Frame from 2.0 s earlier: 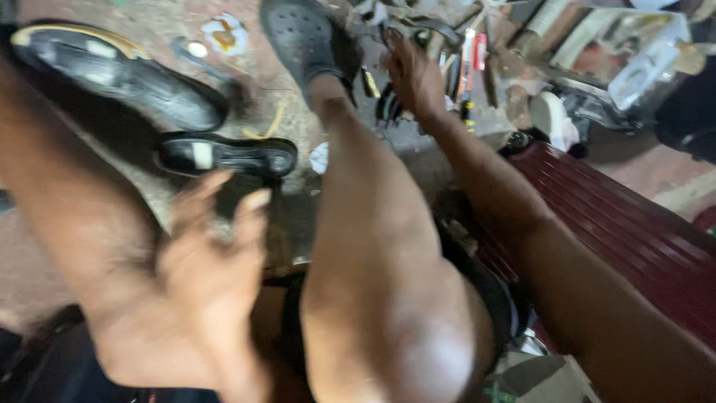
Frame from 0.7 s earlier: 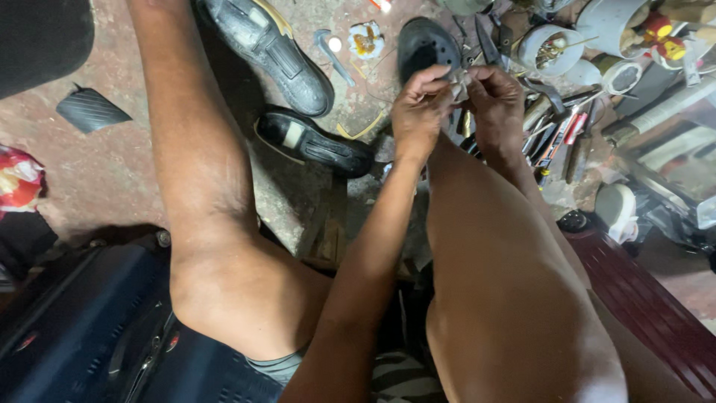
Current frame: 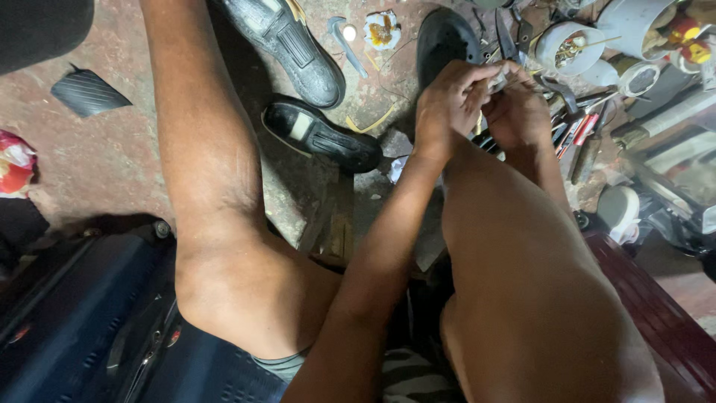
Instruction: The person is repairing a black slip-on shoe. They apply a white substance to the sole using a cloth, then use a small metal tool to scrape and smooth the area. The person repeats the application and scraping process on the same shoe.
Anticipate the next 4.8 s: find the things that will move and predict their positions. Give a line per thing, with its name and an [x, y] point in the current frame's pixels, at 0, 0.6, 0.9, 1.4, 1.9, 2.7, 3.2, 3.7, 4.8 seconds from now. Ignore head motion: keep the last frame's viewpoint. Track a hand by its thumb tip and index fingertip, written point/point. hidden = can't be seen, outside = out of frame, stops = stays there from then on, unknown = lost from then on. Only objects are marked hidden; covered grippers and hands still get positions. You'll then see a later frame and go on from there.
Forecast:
black shoe sole with yellow trim: [282, 45] [282, 45] [282, 45] [282, 45] [282, 45] [282, 45] [282, 45] [282, 45] [312, 79]
small white cloth wad: [498, 81] [530, 71] [539, 58] outside [531, 7] [548, 4] [572, 29] [569, 25] outside
clear glass bottle: hidden hidden [491, 2] [510, 17] [488, 58] [514, 43] [518, 4] hidden outside
left hand: [485, 79]/[494, 65] [489, 63]/[475, 29] [493, 19]/outside [489, 36]/outside [481, 89]/[461, 48] [490, 77]/[487, 23] [491, 31]/outside [453, 36]/[437, 6] [349, 118]/[323, 105]
right hand: [508, 68]/[500, 69] [531, 69]/[521, 65] [540, 58]/[534, 52] [572, 7]/outside [535, 13]/[531, 3] [557, 13]/[556, 5] [591, 25]/[580, 19] [586, 26]/[576, 28] outside

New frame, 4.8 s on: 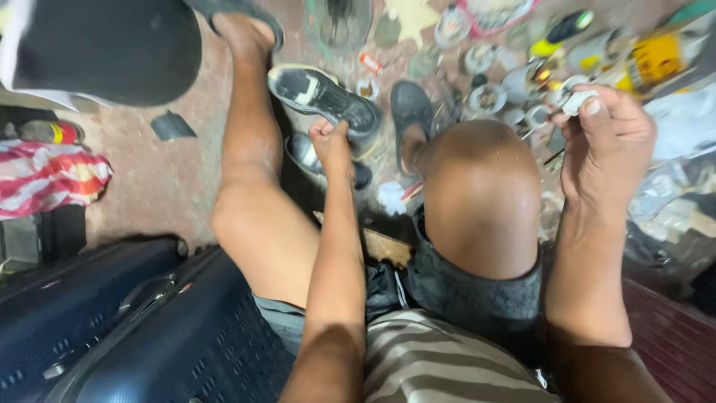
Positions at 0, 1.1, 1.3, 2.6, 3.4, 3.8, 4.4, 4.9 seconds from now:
black shoe sole with yellow trim: [324, 98] [362, 148] [216, 169] [358, 144] [355, 125] [348, 142] [311, 138] [335, 144]
small white cloth wad: [577, 102] [396, 200] [433, 182] [289, 209] [343, 190] [350, 228] [320, 261] [329, 254]
left hand: [345, 118]/[330, 115] [341, 186]/[336, 138] [201, 210]/[202, 158] [321, 156]/[356, 137] [313, 154]/[317, 116] [305, 167]/[327, 130] [272, 167]/[323, 145] [292, 174]/[343, 163]
right hand: [594, 100]/[584, 93] [412, 197]/[407, 191] [441, 179]/[438, 171] [311, 218]/[311, 212] [369, 194]/[369, 195] [366, 232]/[366, 232] [332, 258]/[329, 257] [343, 251]/[339, 250]

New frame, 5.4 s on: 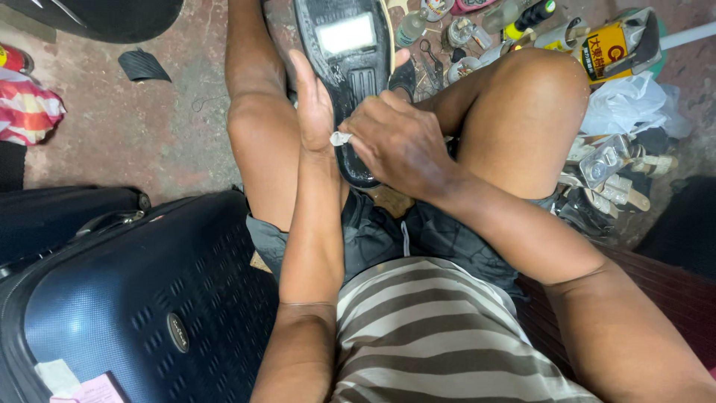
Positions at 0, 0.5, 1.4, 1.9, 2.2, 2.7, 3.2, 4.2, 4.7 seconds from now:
black shoe sole with yellow trim: [352, 67] [371, 79] [369, 84] [377, 79] [371, 78] [380, 73] [367, 74] [350, 84] [357, 75]
small white cloth wad: [340, 138] [348, 80] [354, 50] [390, 27] [388, 82] [382, 40] outside [362, 132] [357, 105]
left hand: [282, 55]/[360, 31] [324, 65]/[373, 57] [322, 59]/[382, 62] [334, 60]/[395, 79] [327, 50]/[388, 63] [335, 53]/[394, 73] [322, 53]/[384, 55] [300, 52]/[358, 57] [306, 66]/[336, 48]
right hand: [354, 144]/[352, 134] [352, 72]/[358, 63] [370, 62]/[370, 52] [409, 35]/[406, 25] [399, 81]/[394, 77] outside outside [378, 142]/[377, 141] [380, 102]/[373, 101]

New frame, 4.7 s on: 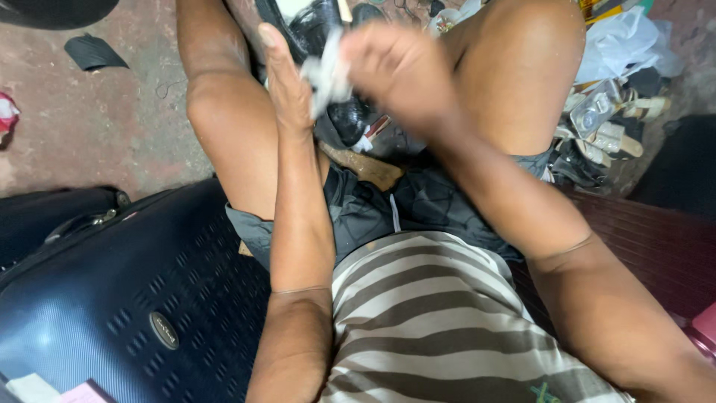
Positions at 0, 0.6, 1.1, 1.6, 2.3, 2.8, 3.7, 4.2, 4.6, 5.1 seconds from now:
black shoe sole with yellow trim: [319, 39] [238, 10] [243, 2] outside outside outside outside outside outside [521, 14]
small white cloth wad: [327, 74] [476, 74] [428, 156] [428, 156] [428, 156] hidden hidden hidden hidden hidden
small metal scraping tool: hidden hidden hidden hidden hidden hidden [538, 1] [489, 33] [479, 58] [503, 48]
left hand: [260, 35]/[291, 10] outside outside outside outside outside outside outside outside outside
right hand: [346, 67]/[339, 66] [501, 56]/[495, 62] [456, 107]/[456, 108] [415, 76]/[418, 76] [399, 70]/[405, 53] [400, 62]/[408, 59] [547, 16]/[541, 1] [498, 51]/[515, 50] [495, 62]/[508, 63] [516, 65]/[538, 62]

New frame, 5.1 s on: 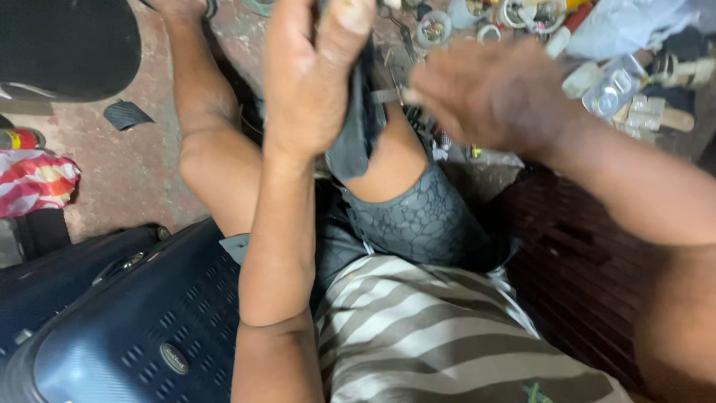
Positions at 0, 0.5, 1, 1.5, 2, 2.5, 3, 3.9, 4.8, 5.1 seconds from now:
black shoe sole with yellow trim: [358, 78] [358, 65] [366, 74] [372, 82] [378, 91] [384, 92] [352, 66] [344, 64] [306, 57] [311, 69]
small metal scraping tool: [392, 95] [391, 123] [396, 99] [394, 101] [406, 86] [406, 108] [402, 79] [395, 67] [386, 68] [373, 69]
left hand: [353, 7]/outside [340, 13]/outside [347, 16]/outside [365, 24]/[379, 7] [383, 27]/[395, 32] [396, 26]/[404, 44] [300, 11]/outside [286, 6]/[349, 4] [226, 38]/outside [236, 42]/[328, 7]
right hand: [411, 108]/[434, 100] [422, 104]/[437, 104] [429, 96]/[438, 86] [421, 92]/[419, 81] [432, 100]/[429, 94] [434, 101]/[424, 94] [426, 90]/[433, 78] [416, 88]/[438, 79] [402, 82]/[425, 81] [389, 86]/[415, 83]

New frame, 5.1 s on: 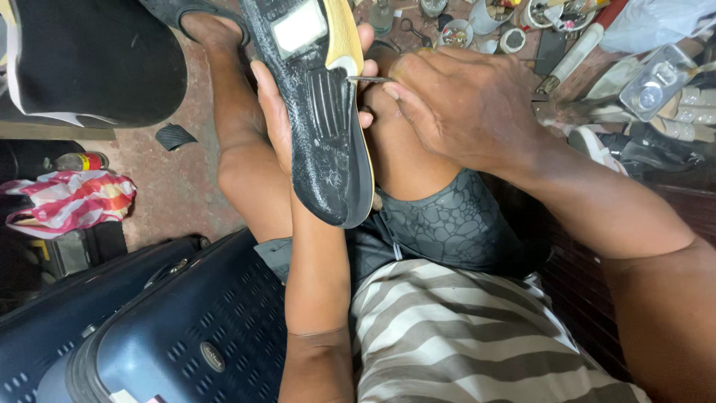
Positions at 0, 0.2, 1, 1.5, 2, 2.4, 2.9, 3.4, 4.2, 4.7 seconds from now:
black shoe sole with yellow trim: [317, 81] [317, 81] [316, 83] [325, 88] [330, 88] [328, 85] [260, 86] [328, 152] [342, 114] [343, 113]
small metal scraping tool: [374, 78] [369, 105] [388, 93] [398, 117] [399, 100] [399, 104] [433, 117] [452, 76] [371, 121] [366, 119]
left hand: [245, 63]/[329, 20] [242, 67]/[325, 21] [304, 91]/[326, 36] [322, 99]/[340, 41] [327, 102]/[342, 41] [330, 99]/[346, 40] [281, 101]/[280, 33] [190, 259]/[284, 143] [319, 178]/[316, 109] [323, 177]/[312, 104]
right hand: [391, 93]/[417, 88] [389, 109]/[414, 102] [407, 108]/[432, 100] [416, 123]/[439, 109] [418, 117]/[445, 108] [424, 124]/[440, 110] [405, 167]/[406, 113] [441, 135]/[413, 75] [402, 135]/[402, 118] [384, 142]/[383, 118]

